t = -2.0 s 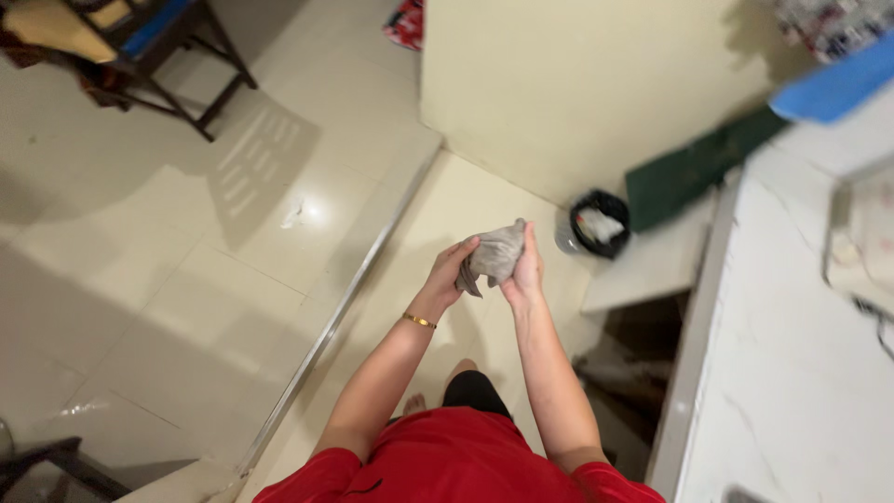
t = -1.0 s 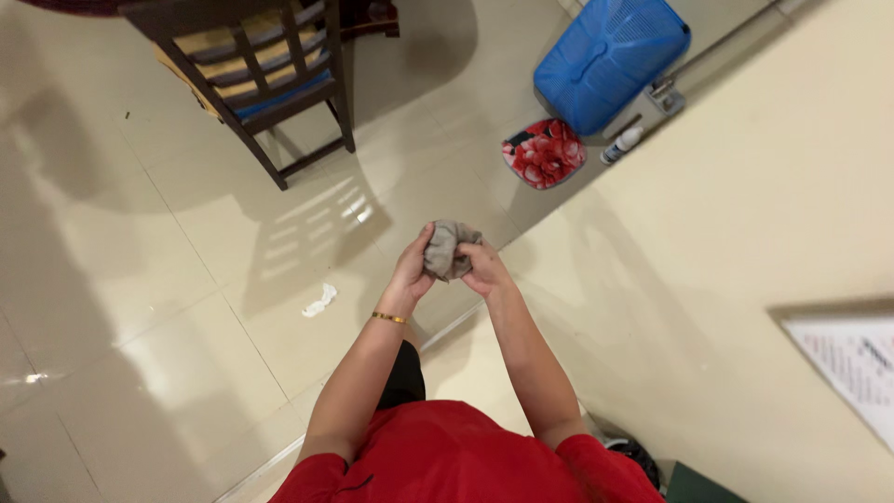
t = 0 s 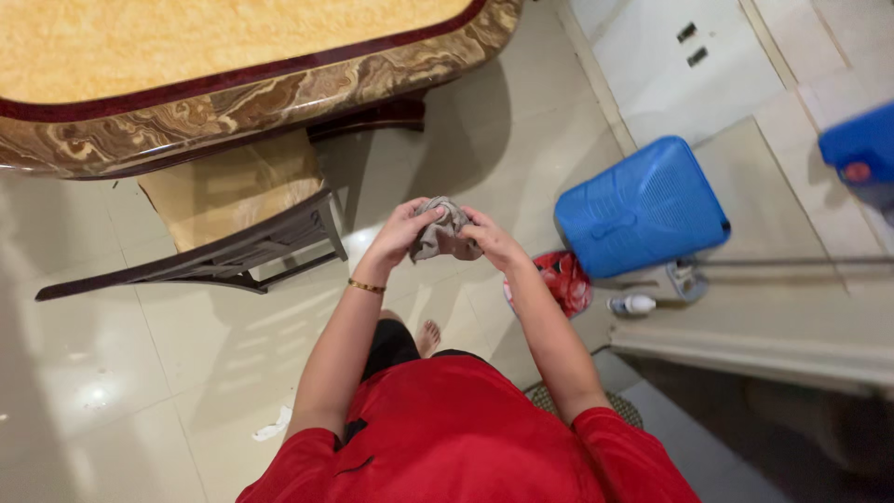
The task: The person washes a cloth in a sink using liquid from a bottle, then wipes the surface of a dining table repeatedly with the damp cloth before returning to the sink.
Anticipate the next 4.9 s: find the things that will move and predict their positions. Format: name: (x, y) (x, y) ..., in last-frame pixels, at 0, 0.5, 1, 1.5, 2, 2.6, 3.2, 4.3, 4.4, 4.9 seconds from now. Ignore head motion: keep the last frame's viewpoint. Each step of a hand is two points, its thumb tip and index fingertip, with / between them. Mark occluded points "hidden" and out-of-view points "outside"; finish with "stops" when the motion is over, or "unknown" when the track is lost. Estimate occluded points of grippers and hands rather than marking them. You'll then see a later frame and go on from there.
gray cleaning cloth: (443, 231) (362, 44) (307, 32) (387, 30) outside outside outside outside outside outside
left hand: (440, 209)/(446, 209) (338, 45)/(342, 28) (293, 46)/(290, 30) (387, 39)/(380, 20) outside outside outside outside outside outside
right hand: (460, 233)/(446, 214) (388, 47)/(384, 31) (324, 43)/(308, 18) (386, 43)/(389, 25) outside (364, 4)/outside outside outside outside outside

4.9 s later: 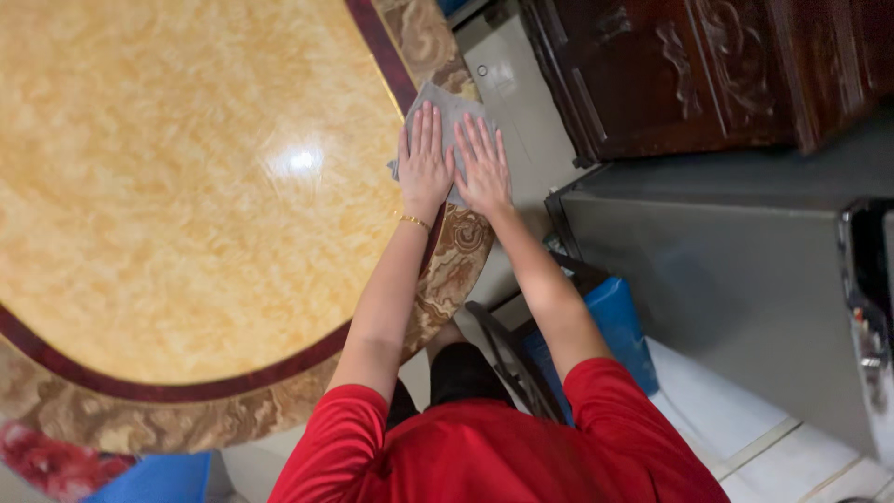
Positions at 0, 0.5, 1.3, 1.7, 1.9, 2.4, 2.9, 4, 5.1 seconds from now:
gray cleaning cloth: (446, 144) (254, 284) (151, 18) (98, 75) (117, 105) (313, 181) (358, 41) outside outside
left hand: (449, 147)/(433, 109) (247, 283)/(196, 273) (148, 22)/(75, 5) (89, 81)/(27, 102) (116, 119)/(58, 135) (319, 195)/(278, 209) (370, 46)/(327, 25) outside outside
right hand: (456, 165)/(458, 121) (262, 303)/(235, 275) (179, 40)/outside (107, 76)/(47, 58) (127, 106)/(74, 94) (327, 188)/(283, 185) (373, 50)/(341, 21) outside outside

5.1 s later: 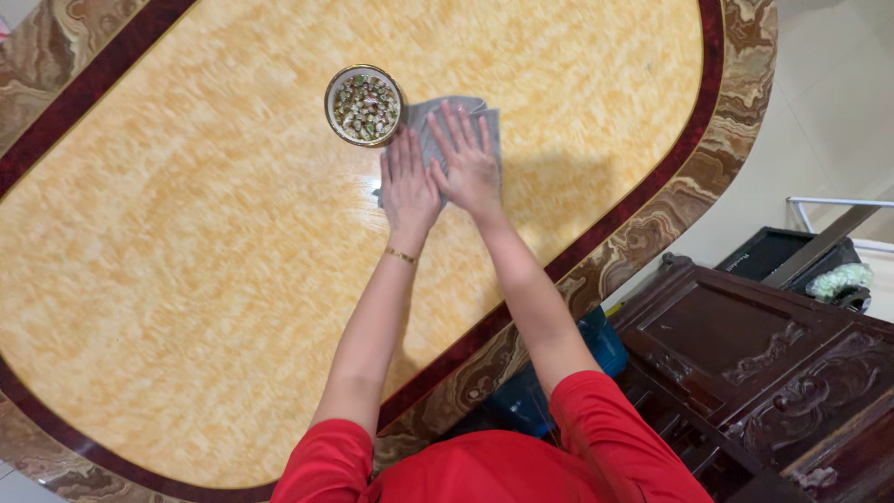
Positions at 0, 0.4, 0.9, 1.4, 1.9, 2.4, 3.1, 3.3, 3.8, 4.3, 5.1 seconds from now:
gray cleaning cloth: (440, 151) (365, 224) (351, 223) (382, 276) (407, 256) (441, 204) (497, 338) (410, 368) (198, 484) (130, 444) outside
small gold-rimmed bowl of pebbles: (365, 106) (365, 106) (365, 106) (356, 127) (313, 199) stops
left hand: (430, 165)/(409, 129) (358, 240)/(327, 211) (343, 221)/(297, 185) (392, 288)/(371, 247) (424, 259)/(400, 219) (441, 222)/(425, 186) (490, 358)/(488, 327) (409, 387)/(395, 359) (210, 496)/(173, 478) (140, 466)/(92, 448) outside
right hand: (430, 160)/(430, 113) (363, 240)/(357, 196) (441, 73)/(410, 69) (411, 76)/(376, 77) (359, 150)/(337, 144) (441, 219)/(442, 191) (498, 341)/(504, 316) (413, 373)/(410, 346) (198, 495)/(171, 479) (127, 456)/(116, 429) outside

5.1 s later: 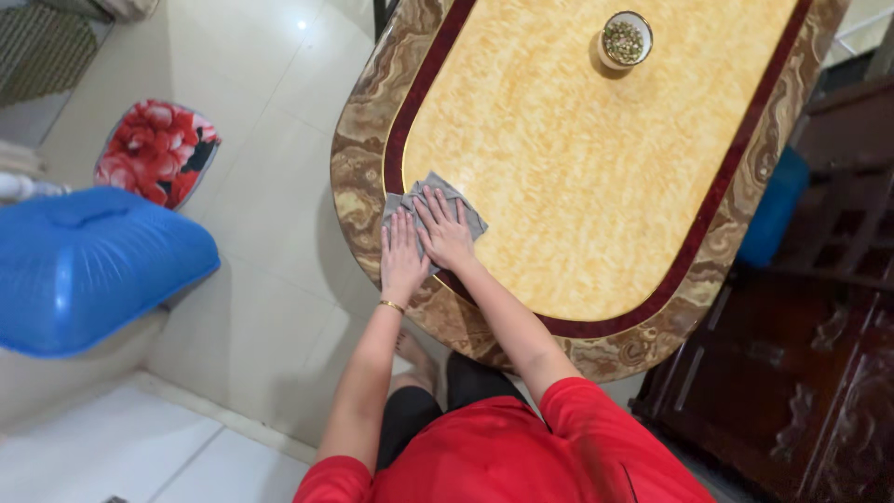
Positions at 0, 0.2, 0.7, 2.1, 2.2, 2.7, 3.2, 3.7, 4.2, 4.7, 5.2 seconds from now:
gray cleaning cloth: (432, 222) (422, 209) (372, 127) (534, 10) (552, 2) outside outside outside outside outside outside
left hand: (428, 247)/(406, 213) (410, 231)/(396, 197) (350, 146)/(354, 114) (521, 7)/outside outside outside outside outside outside outside outside
right hand: (418, 228)/(416, 197) (407, 213)/(409, 180) (354, 123)/(363, 88) (537, 3)/(569, 4) outside/(583, 0) outside outside outside outside outside outside

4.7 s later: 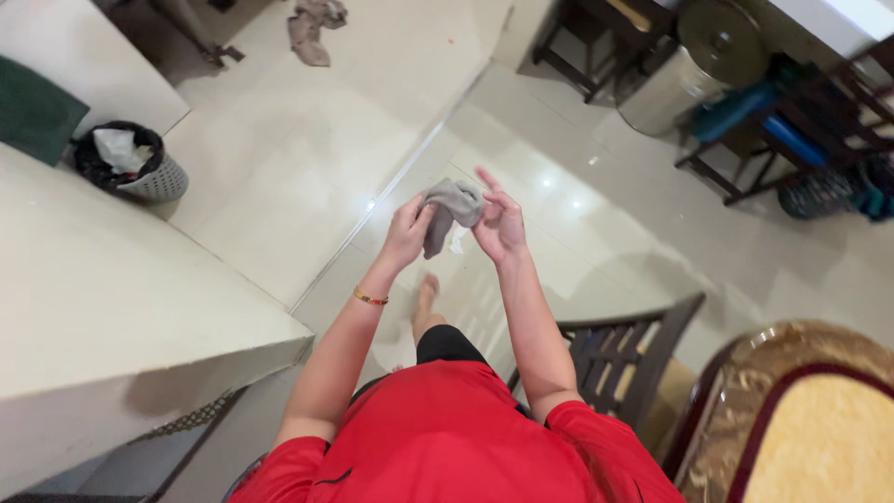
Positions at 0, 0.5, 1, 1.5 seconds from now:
gray cleaning cloth: (451, 211) (353, 25) outside outside
left hand: (434, 204)/(441, 194) outside/(342, 14) outside outside
right hand: (487, 199)/(479, 173) (374, 23)/(360, 30) outside outside

